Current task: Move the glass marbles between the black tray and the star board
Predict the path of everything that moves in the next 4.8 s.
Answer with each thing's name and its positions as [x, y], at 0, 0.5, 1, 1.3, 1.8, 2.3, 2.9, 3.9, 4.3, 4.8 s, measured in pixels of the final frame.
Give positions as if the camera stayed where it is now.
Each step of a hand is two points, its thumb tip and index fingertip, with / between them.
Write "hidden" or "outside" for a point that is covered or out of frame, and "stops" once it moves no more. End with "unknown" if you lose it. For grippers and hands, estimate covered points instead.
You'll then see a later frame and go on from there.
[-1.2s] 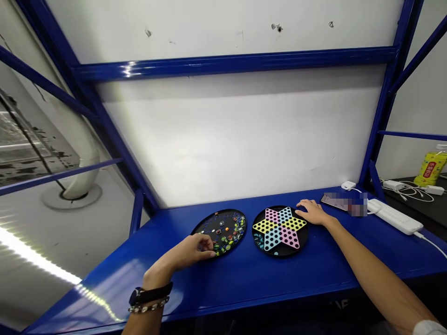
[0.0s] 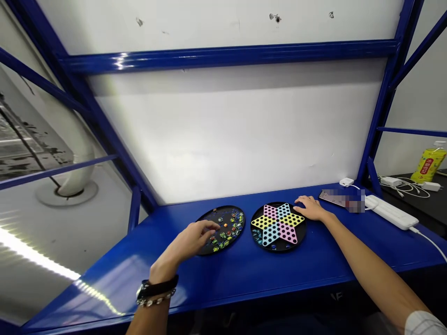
left hand: [218, 229]/[223, 229] [233, 238]/[234, 238] [237, 225]/[242, 220] [238, 227]/[242, 225] [283, 244]/[285, 241] [226, 218]/[230, 208] [236, 217]/[240, 215] [283, 243]/[286, 240] [277, 239]/[280, 241] [212, 243]/[216, 236]

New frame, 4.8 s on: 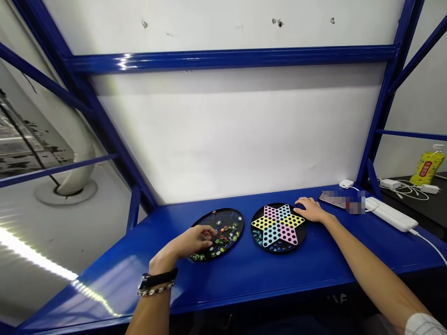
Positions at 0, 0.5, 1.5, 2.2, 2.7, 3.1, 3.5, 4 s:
left hand: [212, 244]/[216, 237] [225, 242]/[228, 236] [241, 218]/[242, 216] [229, 213]/[228, 213] [221, 223]/[220, 223] [223, 220]/[222, 221] [260, 214]/[260, 213] [217, 214]/[219, 213]

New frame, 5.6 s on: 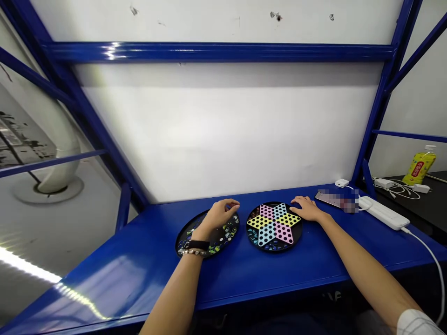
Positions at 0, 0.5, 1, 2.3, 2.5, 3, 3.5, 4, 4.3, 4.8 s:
pale glass marble: hidden hidden hidden hidden hidden hidden [234, 229] [243, 206] hidden hidden
left hand: [241, 208]/[240, 208] [237, 230]/[236, 231] [234, 228]/[232, 226] [267, 197]/[268, 196] [272, 202]/[273, 201] [238, 217]/[236, 217] [236, 232]/[237, 228] [246, 210]/[246, 208] [271, 204]/[274, 202] [207, 207]/[209, 206]

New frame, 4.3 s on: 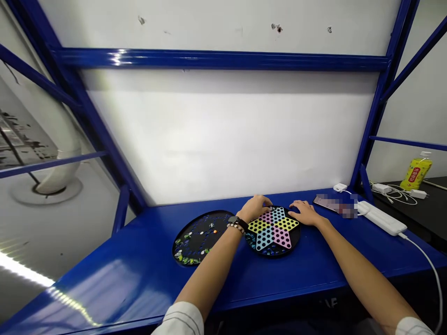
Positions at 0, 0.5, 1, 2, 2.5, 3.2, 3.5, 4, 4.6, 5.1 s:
round black tray: [205, 238] [205, 238] [205, 238] [205, 238] [205, 238] [205, 238] [205, 238] [205, 238] [212, 239] [228, 228]
colorful star checkers board: [272, 231] [272, 231] [272, 231] [272, 231] [272, 231] [272, 231] [272, 231] [272, 232] [273, 231] [283, 230]
left hand: [269, 209]/[272, 207] [206, 210]/[207, 209] [203, 215]/[203, 215] [179, 257]/[180, 255] [263, 208]/[264, 208] [265, 210]/[266, 210] [263, 207]/[266, 206] [228, 206]/[230, 204] [220, 219]/[215, 212] [233, 211]/[227, 207]
right hand: [289, 212]/[289, 208] [289, 212]/[289, 209] [290, 212]/[290, 209] [289, 213]/[289, 209] [289, 213]/[286, 211] [289, 214]/[286, 211] [290, 214]/[286, 211] [279, 214]/[277, 215] [272, 209]/[271, 213] [281, 211]/[280, 206]

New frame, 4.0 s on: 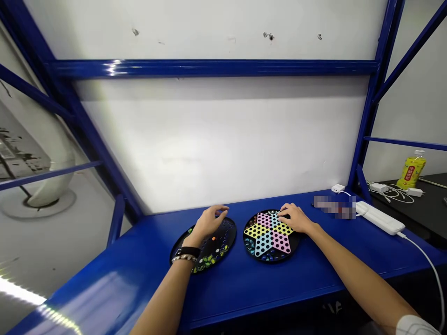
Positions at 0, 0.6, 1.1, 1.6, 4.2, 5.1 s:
round black tray: [204, 245] [211, 246] [227, 234] stops
colorful star checkers board: [272, 235] [272, 235] [283, 233] stops
left hand: [226, 211]/[228, 209] [219, 224]/[213, 217] [232, 216]/[225, 212] [228, 228]/[229, 237] [272, 217]/[272, 221] [212, 231]/[213, 239]
right hand: [278, 217]/[277, 218] [271, 213]/[270, 216] [280, 214]/[279, 209] [280, 213]/[279, 209] unknown

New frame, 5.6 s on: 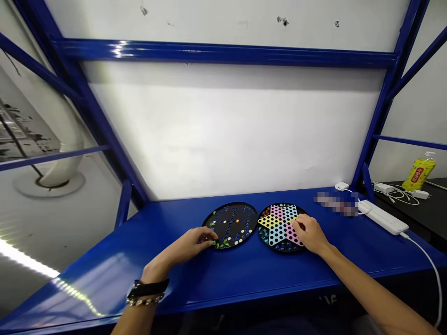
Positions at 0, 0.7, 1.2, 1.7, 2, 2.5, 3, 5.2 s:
left hand: [214, 241]/[217, 242] [221, 239]/[221, 241] [269, 255]/[273, 256] [249, 232]/[246, 222] [245, 230]/[242, 222] [226, 232]/[227, 228] [240, 238]/[234, 246] [209, 236]/[209, 237]
right hand: [292, 220]/[302, 233] [309, 208]/[311, 223] [265, 252]/[255, 264] [303, 227]/[303, 235] [307, 232]/[305, 230] [309, 218]/[313, 227] [309, 220]/[315, 230] [292, 228]/[287, 244]

